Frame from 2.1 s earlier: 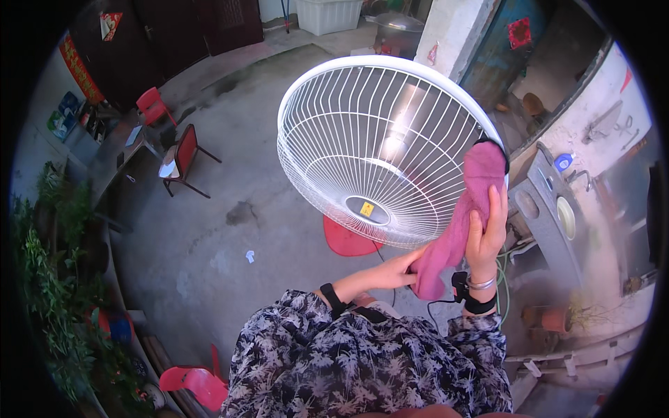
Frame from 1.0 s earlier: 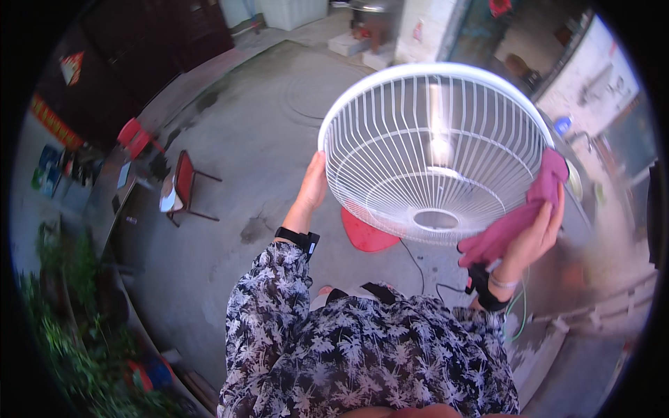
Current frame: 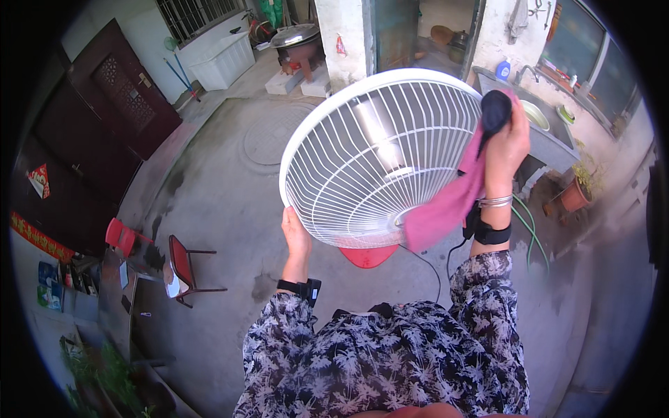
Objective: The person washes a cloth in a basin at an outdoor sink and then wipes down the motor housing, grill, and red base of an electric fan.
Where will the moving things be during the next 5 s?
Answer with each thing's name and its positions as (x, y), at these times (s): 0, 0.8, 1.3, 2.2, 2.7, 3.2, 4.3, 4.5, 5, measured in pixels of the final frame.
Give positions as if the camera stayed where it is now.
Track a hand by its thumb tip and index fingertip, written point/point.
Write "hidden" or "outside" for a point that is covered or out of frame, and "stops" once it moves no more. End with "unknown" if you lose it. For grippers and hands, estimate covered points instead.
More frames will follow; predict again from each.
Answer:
pink and black cloth: (463, 186) (486, 171) (485, 224) (479, 200) (434, 228) (427, 198) (438, 205) (446, 189) (413, 223)
white pedestal fan with red base: (385, 159) (410, 159) (454, 159) (409, 161) (410, 161) (408, 165) (417, 166) (421, 166) (398, 161)
left hand: (287, 209)/(298, 200) (320, 206)/(322, 196) (395, 204)/(388, 194) (344, 203)/(344, 194) (344, 205)/(344, 197) (341, 207)/(339, 199) (352, 204)/(353, 195) (354, 204)/(355, 195) (318, 204)/(321, 196)
right hand: (503, 119)/(504, 96) (492, 150)/(504, 124) (500, 208)/(513, 202) (475, 209)/(486, 191) (434, 220)/(441, 198) (429, 217)/(427, 202) (439, 207)/(440, 199) (441, 207)/(442, 202) (421, 224)/(413, 214)

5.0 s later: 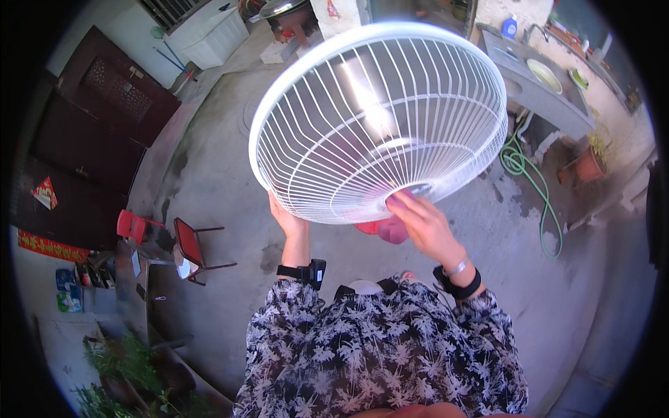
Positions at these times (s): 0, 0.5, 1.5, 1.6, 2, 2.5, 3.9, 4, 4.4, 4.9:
pink and black cloth: (395, 217) (414, 217) (426, 190) (420, 198) (381, 218) (369, 223) (216, 214) (231, 216) (269, 233) (290, 256)
white pedestal fan with red base: (378, 124) (332, 136) (374, 116) (375, 118) (368, 126) (384, 126) (303, 155) (296, 159) (290, 163) (316, 176)
left hand: (273, 191)/(278, 179) (222, 197)/(234, 188) (281, 185)/(287, 174) (288, 183)/(293, 173) (299, 181)/(302, 172) (302, 173)/(309, 164) (233, 232)/(220, 219) (250, 233)/(238, 226) (275, 240)/(270, 235) (288, 241)/(289, 241)
right hand: (408, 219)/(396, 205) (449, 188)/(469, 152) (425, 181)/(433, 170) (423, 183)/(428, 174) (379, 207)/(374, 202) (372, 217)/(363, 206) (319, 140)/(336, 98) (309, 150)/(326, 106) (320, 164)/(347, 127) (368, 173)/(383, 150)

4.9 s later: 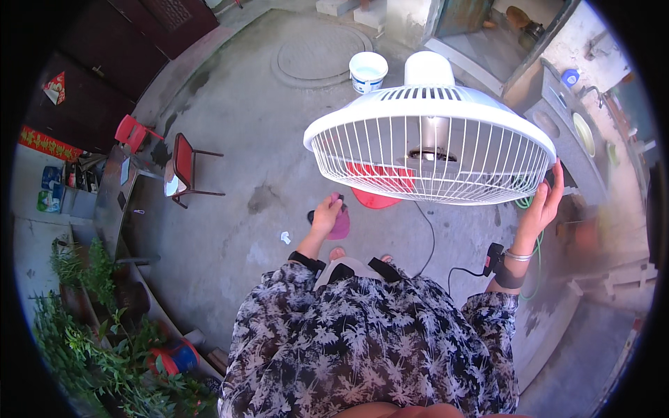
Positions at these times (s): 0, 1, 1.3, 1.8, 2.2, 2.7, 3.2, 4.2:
pink and black cloth: (336, 219) (464, 211) (518, 218) (561, 218) (578, 192) (566, 128) (540, 106) (516, 63)
white pedestal fan with red base: (430, 138) (509, 188) stops
black power cord: (431, 230) (431, 230) (431, 230) (431, 230) (431, 230) (431, 230) (431, 230) (443, 145)
left hand: (339, 200)/(338, 200) (464, 218)/(464, 213) (522, 217)/(520, 213) (534, 194)/(530, 191) (523, 164)/(518, 160) (501, 138)/(490, 138) (497, 157)/(487, 161) (440, 136)/(435, 144)
right hand: (544, 180)/(559, 164) (472, 222)/(473, 198) (520, 224)/(521, 214) (565, 216)/(563, 212) (582, 186)/(580, 182) (567, 123)/(565, 120) (541, 102)/(538, 99) (519, 62)/(517, 60)

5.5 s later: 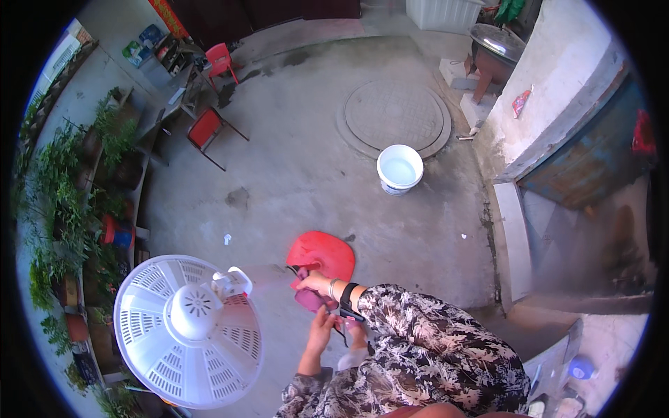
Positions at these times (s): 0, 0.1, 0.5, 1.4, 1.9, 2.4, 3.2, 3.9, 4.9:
pink and black cloth: (310, 295) (305, 297) (307, 301) (390, 302) (466, 276) (356, 294) (360, 302) (385, 300) (389, 308)
black power cord: (326, 307) (322, 303) (331, 307) (341, 262) (382, 208) (349, 233) (322, 222) (296, 228) (216, 239)
left hand: (334, 317)/(332, 304) (334, 316)/(334, 306) (322, 306)/(330, 306) (275, 245)/(281, 247) (379, 256)/(385, 254) (312, 239)/(321, 243) (329, 255)/(338, 258) (370, 269)/(367, 262) (188, 338)/(175, 333)
right hand: (295, 289)/(296, 288) (294, 288)/(296, 284) (297, 290)/(294, 283) (390, 301)/(386, 284) (435, 267)/(442, 256) (382, 289)/(384, 276) (378, 289)/(383, 280) (384, 289)/(387, 282) (390, 300)/(392, 293)

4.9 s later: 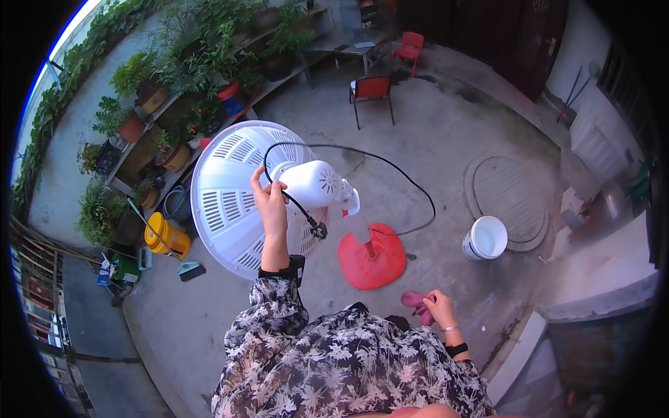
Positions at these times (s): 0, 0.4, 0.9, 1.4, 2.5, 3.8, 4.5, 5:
pink and black cloth: (418, 305) (420, 303) (433, 266) (404, 274) (389, 262) (362, 212) (384, 269) (374, 234)
black power cord: (350, 149) (325, 158) (334, 140) (329, 153) stops
left hand: (280, 183)/(272, 171) (293, 214)/(283, 198) (325, 240)/(318, 228) (392, 276)/(395, 266) (383, 254)/(380, 249) (338, 241)/(326, 220) (347, 246)/(331, 228) (349, 255)/(335, 240)
right hand: (425, 299)/(430, 297) (423, 294)/(427, 291) (437, 270)/(441, 263) (418, 270)/(413, 258) (527, 389)/(502, 411) (362, 205)/(362, 201) (390, 259)/(386, 265) (378, 230)/(371, 230)

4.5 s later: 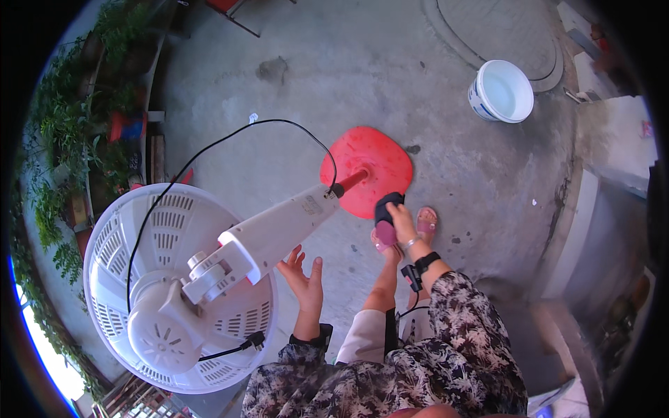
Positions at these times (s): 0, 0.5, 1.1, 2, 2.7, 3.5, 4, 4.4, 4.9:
pink and black cloth: (387, 219) (347, 191) (334, 190) (331, 192) (370, 183) (379, 158) (370, 202) (391, 174) (359, 209)
left hand: (315, 259)/(280, 248) (330, 244)/(303, 232) (317, 236)/(307, 222) (352, 216)/(347, 206) (353, 220)/(345, 211) (361, 237)/(355, 229) (367, 232)/(362, 223) (368, 235)/(362, 226) (371, 237)/(365, 229)
right hand: (387, 204)/(386, 210) (348, 184)/(340, 186) (338, 186)/(331, 192) (331, 216)/(331, 187) (366, 184)/(366, 171) (375, 136)/(370, 129) (373, 209)/(370, 193) (401, 158)/(398, 147) (360, 216)/(351, 200)

